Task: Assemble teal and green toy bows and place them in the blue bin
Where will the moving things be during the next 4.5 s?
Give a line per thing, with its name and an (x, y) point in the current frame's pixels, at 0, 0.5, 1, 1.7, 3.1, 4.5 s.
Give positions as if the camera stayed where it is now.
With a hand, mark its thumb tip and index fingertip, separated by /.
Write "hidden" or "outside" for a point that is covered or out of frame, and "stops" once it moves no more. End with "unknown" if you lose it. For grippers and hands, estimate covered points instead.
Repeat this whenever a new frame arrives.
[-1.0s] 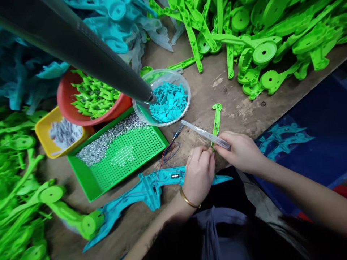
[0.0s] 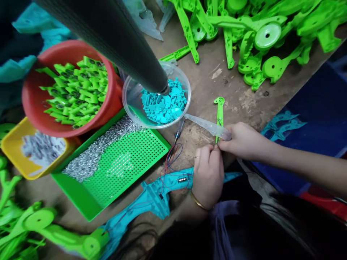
translucent white curved plastic cover: (209, 127) (220, 130) (211, 140) (244, 132) (227, 141) (226, 145)
green curved bow limb half: (220, 118) (222, 120) (221, 112) (221, 136) stops
left hand: (219, 154)/(222, 153) (220, 154)/(222, 142) (219, 155)/(225, 139) (224, 165)/(220, 150) (215, 169)/(218, 171) (224, 177)/(220, 164)
right hand: (222, 145)/(227, 148) (235, 132)/(228, 134) (229, 127)/(222, 129) (241, 135)/(240, 129) (224, 147)/(233, 144) (207, 73)/(213, 71)

